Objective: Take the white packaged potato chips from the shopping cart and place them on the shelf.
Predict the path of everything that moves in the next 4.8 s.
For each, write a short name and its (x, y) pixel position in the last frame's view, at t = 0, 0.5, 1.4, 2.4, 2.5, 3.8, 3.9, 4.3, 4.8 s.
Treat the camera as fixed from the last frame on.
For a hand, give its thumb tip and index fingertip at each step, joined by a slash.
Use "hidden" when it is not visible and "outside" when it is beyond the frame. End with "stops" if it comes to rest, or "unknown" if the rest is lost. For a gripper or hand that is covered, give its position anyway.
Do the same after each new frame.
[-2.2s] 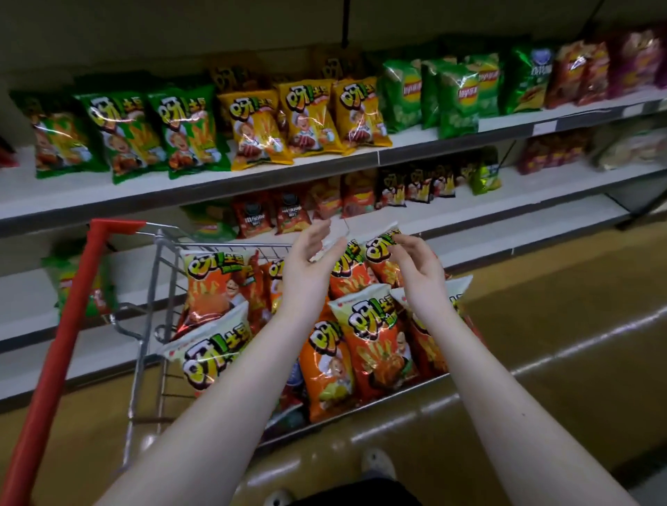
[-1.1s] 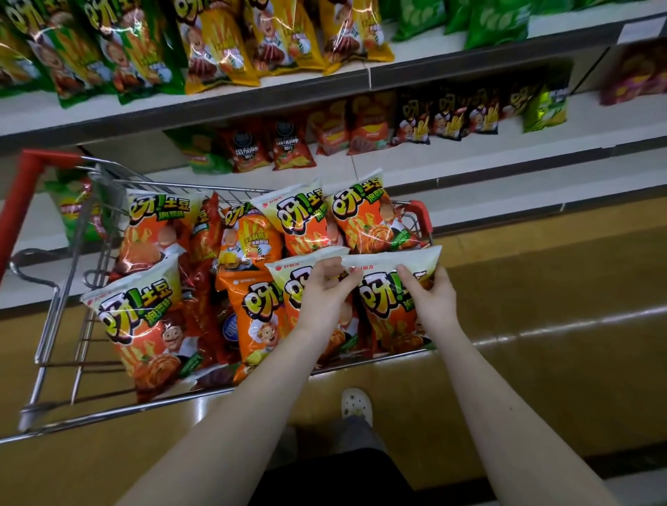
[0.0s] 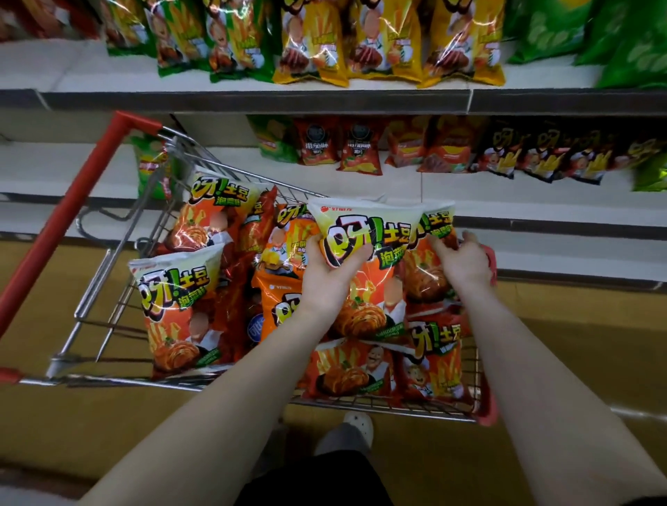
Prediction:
white potato chip bag: (365, 269) (354, 247) outside outside outside outside outside outside outside
white potato chip bag: (425, 256) (445, 232) outside outside outside (53, 23) (55, 23) (34, 20) (43, 36)
left hand: (366, 242)/(321, 226) (357, 215)/(312, 204) outside outside outside outside outside outside outside
right hand: (428, 232)/(458, 234) (455, 208)/(481, 208) outside outside outside (6, 5)/outside (7, 6)/outside outside outside

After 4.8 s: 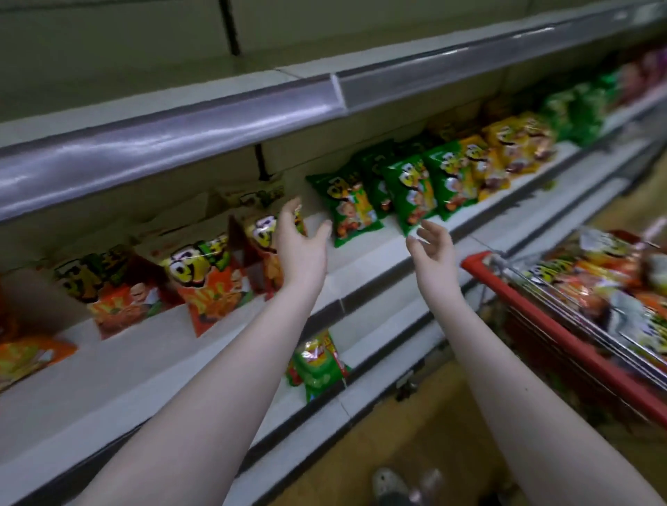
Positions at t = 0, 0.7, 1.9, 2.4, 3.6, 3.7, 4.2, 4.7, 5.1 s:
white potato chip bag: (641, 326) (641, 326) (632, 337) (622, 348) (545, 245) (546, 245) (536, 244) (580, 247) (539, 213)
white potato chip bag: (563, 282) (563, 282) (563, 282) (563, 282) (563, 307) (563, 306) (556, 273) (631, 264) (609, 218)
left hand: (324, 221)/(300, 197) (601, 235)/(582, 214) (606, 290)/(592, 273) (597, 296)/(582, 287) (545, 234)/(512, 225) (546, 234)/(515, 225) (535, 225)/(498, 226) (582, 222)/(539, 220) (543, 183)/(499, 181)
right hand: (411, 233)/(423, 219) outside (635, 301)/(631, 310) (626, 310)/(622, 328) (572, 258)/(554, 276) (568, 258)/(552, 279) (562, 286)/(556, 294) (631, 253)/(641, 256) (611, 202)/(629, 199)

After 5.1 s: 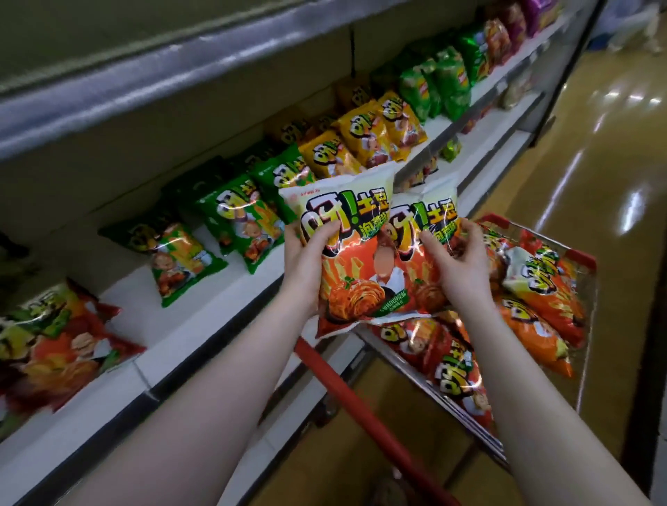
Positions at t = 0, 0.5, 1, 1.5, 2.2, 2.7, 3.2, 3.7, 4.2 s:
white potato chip bag: (352, 252) (33, 343) outside outside outside outside outside outside hidden
white potato chip bag: (425, 250) (136, 302) outside outside outside outside outside outside hidden
left hand: (341, 221)/(309, 216) outside outside outside outside outside outside (66, 328)/(57, 315) (409, 240)/(403, 232)
right hand: (425, 231)/(453, 217) (128, 282)/(170, 249) outside outside outside outside outside (153, 317)/(158, 293) (462, 260)/(459, 248)

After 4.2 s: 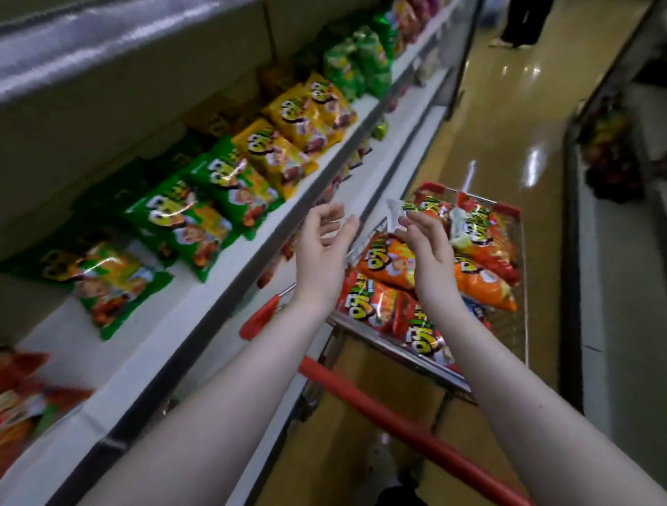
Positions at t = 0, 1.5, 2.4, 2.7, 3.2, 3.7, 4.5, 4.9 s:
white potato chip bag: (404, 216) (421, 213) (435, 175) (427, 171) (377, 182) (221, 238) outside outside
white potato chip bag: (482, 242) (484, 224) (499, 180) (480, 194) (449, 186) (313, 201) outside outside
left hand: (356, 214)/(348, 207) (433, 211)/(416, 207) (470, 174)/(456, 175) (459, 172)/(445, 178) (369, 165)/(356, 167) (198, 193)/(144, 168) outside outside
right hand: (409, 224)/(404, 214) (489, 239)/(499, 224) (525, 168)/(512, 169) (496, 172)/(496, 176) (473, 149)/(467, 149) (314, 149)/(333, 141) outside outside

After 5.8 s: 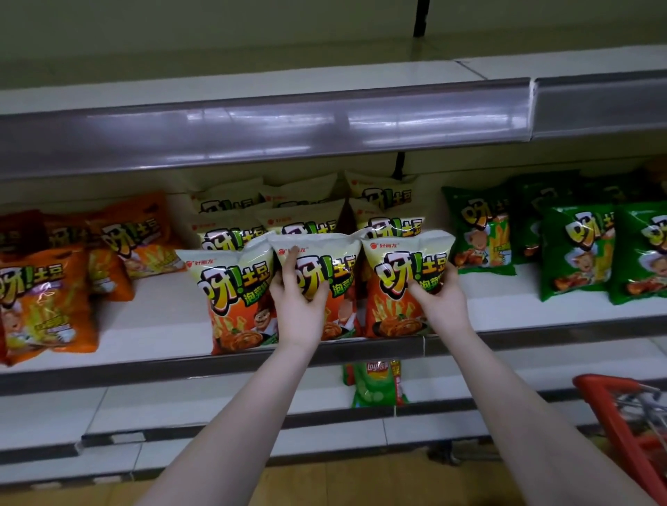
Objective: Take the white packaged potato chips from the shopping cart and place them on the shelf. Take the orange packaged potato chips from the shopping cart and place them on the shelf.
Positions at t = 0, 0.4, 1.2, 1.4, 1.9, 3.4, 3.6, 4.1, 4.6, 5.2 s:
shopping cart with red handle: (631, 428) (631, 428) (631, 428) (631, 428) (631, 428) outside outside outside outside outside
left hand: (326, 278)/(296, 245) (337, 271)/(308, 243) outside outside outside outside outside outside outside outside
right hand: (405, 280)/(433, 259) (415, 289)/(468, 261) outside outside outside outside outside outside outside outside

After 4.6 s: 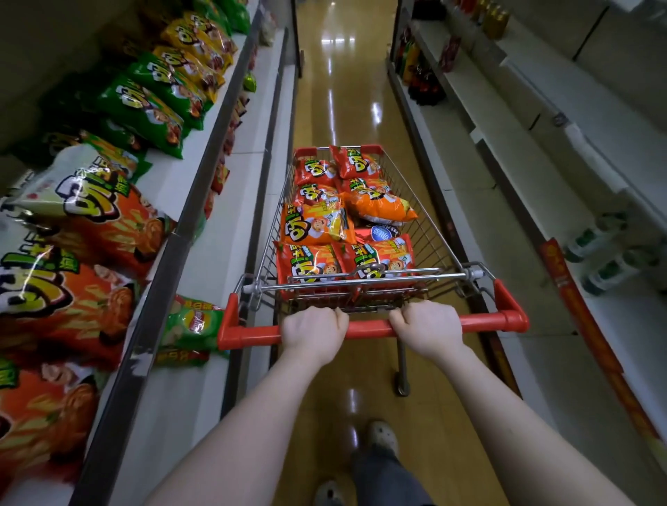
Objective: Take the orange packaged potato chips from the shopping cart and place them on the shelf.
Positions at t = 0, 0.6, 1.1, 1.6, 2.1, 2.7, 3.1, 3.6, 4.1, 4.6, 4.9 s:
orange potato chip bag: (314, 222) (314, 222) (314, 222) (316, 241) (319, 236) (297, 194) (287, 187) (228, 215) outside hidden hidden
orange potato chip bag: (379, 204) (379, 204) (379, 204) (371, 211) (374, 212) (354, 159) (348, 169) (300, 169) (63, 346) outside outside
shopping cart with red handle: (352, 240) (346, 256) stops
left hand: (338, 302)/(328, 329) (336, 261)/(335, 281) (348, 189)/(350, 192) (331, 226)/(309, 250) (329, 218)/(323, 236) (333, 194)/(299, 200) (326, 175)/(293, 178) (222, 170)/(171, 201) outside unknown
right hand: (389, 303)/(408, 330) (415, 271)/(412, 287) (410, 188)/(407, 193) (377, 208)/(380, 198) (382, 208)/(378, 200) (365, 146)/(364, 139) (353, 147)/(348, 152) (299, 143)/(311, 127) (9, 328)/(45, 265) outside outside

